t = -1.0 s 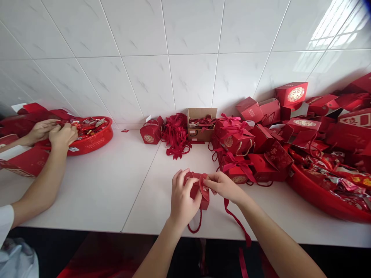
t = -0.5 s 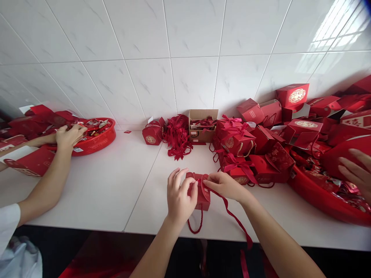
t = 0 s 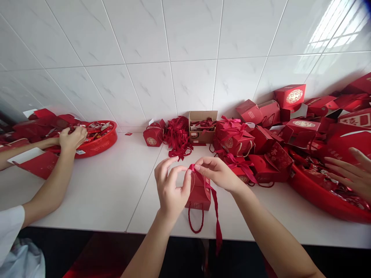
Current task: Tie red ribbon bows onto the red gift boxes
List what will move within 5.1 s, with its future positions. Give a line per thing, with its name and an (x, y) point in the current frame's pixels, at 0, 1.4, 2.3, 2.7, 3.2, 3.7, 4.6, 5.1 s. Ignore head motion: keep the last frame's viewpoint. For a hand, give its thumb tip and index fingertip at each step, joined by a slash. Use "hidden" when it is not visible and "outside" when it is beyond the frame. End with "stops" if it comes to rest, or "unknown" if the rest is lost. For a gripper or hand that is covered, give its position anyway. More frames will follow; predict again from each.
red satin ribbon: (213, 193) (212, 215) (213, 214) (187, 184) (202, 185) (204, 186) (208, 188) (205, 189)
left hand: (187, 172)/(187, 170) (183, 193)/(180, 190) (186, 195)/(183, 182) (154, 200)/(153, 190) (182, 179)/(185, 181) (187, 182)/(175, 189) (182, 189)/(179, 192) (184, 202)/(185, 190)
right hand: (195, 166)/(195, 173) (191, 178)/(192, 186) (187, 181)/(187, 188) (226, 173)/(223, 177) (214, 207)/(214, 208) (231, 188)/(236, 194) (224, 187)/(228, 188) (223, 189)/(216, 197)

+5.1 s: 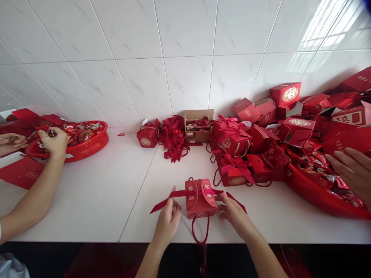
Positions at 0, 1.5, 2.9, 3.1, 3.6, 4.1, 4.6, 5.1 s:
red satin ribbon: (203, 192) (207, 184) (198, 173) (196, 172) (202, 178) (200, 191) stops
left hand: (181, 206)/(181, 193) (190, 153)/(198, 153) (193, 168)/(196, 159) (191, 162)/(199, 161) (170, 176)/(169, 170) (155, 196)/(154, 192) (157, 198)/(155, 195) (169, 197)/(169, 190)
right hand: (221, 192)/(214, 200) (215, 153)/(215, 170) (212, 169)/(201, 173) (213, 168)/(198, 174) (242, 176)/(236, 183) (251, 192)/(251, 202) (254, 194)/(253, 197) (251, 194)/(253, 189)

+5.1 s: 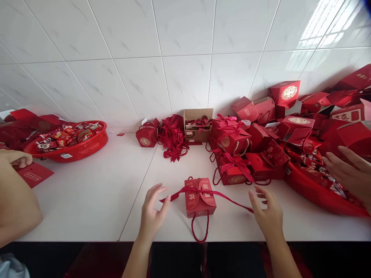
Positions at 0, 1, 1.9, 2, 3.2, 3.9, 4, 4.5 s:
red satin ribbon: (199, 190) (199, 192) (199, 191) (199, 192) (198, 188) (192, 191) (196, 187) (200, 184)
left hand: (169, 196)/(168, 190) (192, 194)/(186, 198) (186, 194)/(179, 191) (188, 194)/(180, 186) (188, 185)/(187, 183) (192, 181)/(186, 197) (203, 175)/(206, 180) (194, 190)/(196, 191)
right hand: (250, 193)/(252, 188) (209, 190)/(219, 201) (219, 186)/(224, 198) (221, 186)/(224, 198) (204, 184)/(202, 189) (198, 193)/(193, 193) (197, 196)/(197, 201) (202, 189)/(202, 187)

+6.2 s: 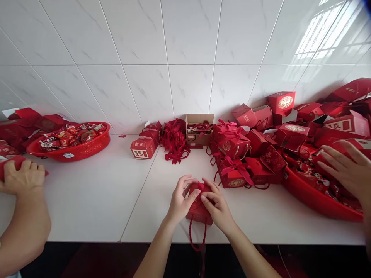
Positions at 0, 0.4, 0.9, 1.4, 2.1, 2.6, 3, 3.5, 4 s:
red gift box with double-happiness label: (200, 205) (201, 208) (204, 212) (203, 215) (201, 212) (203, 210) (203, 212) stops
red satin ribbon: (200, 190) (202, 194) (206, 201) (202, 210) (201, 212) (205, 201) (207, 203) (212, 201) (210, 206)
left hand: (196, 189)/(194, 179) (200, 198)/(203, 197) (198, 201)/(204, 201) (198, 200)/(203, 201) (195, 195)/(193, 196) (201, 196)/(193, 200) (204, 199)/(190, 204) (204, 203)/(186, 201) (203, 198)/(192, 206)
right hand: (201, 195)/(198, 200) (205, 201)/(199, 202) (218, 202)/(209, 197) (208, 201)/(197, 193) (205, 208)/(195, 211) (207, 207)/(197, 213) (211, 201)/(202, 206) (216, 194)/(222, 197) (217, 195)/(222, 197)

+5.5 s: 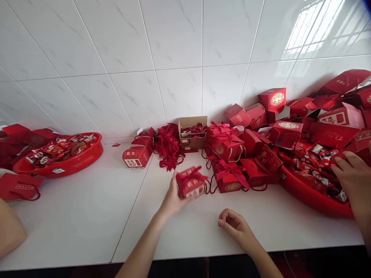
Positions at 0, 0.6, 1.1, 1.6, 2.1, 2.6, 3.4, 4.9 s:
red satin ribbon: hidden (197, 143) (196, 132) stops
red gift box with bow and round gold emblem: (227, 148) (227, 148) (227, 148) (221, 141) (215, 136) (219, 135) stops
red gift box with bow and round gold emblem: (229, 178) (229, 178) (229, 178) (229, 178) (229, 178) (211, 186) (206, 163) (206, 163)
red gift box with double-happiness label: (136, 157) (136, 157) (136, 157) (136, 157) (136, 157) (136, 157) (136, 157) (200, 200)
right hand: (219, 220)/(224, 225) (216, 217)/(220, 223) (234, 162)/(245, 152) unknown

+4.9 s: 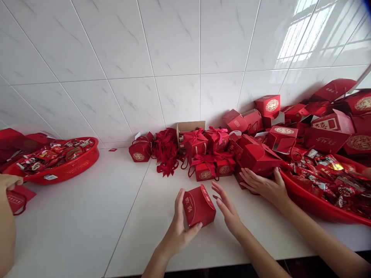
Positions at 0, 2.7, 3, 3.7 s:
red gift box with double-happiness label: (199, 207) (206, 210) (206, 210) (210, 210)
red satin ribbon: hidden (240, 255) (250, 254) (239, 227)
right hand: (202, 212)/(203, 194) (276, 199)/(278, 199) (266, 196)/(271, 210) (221, 200)/(233, 206)

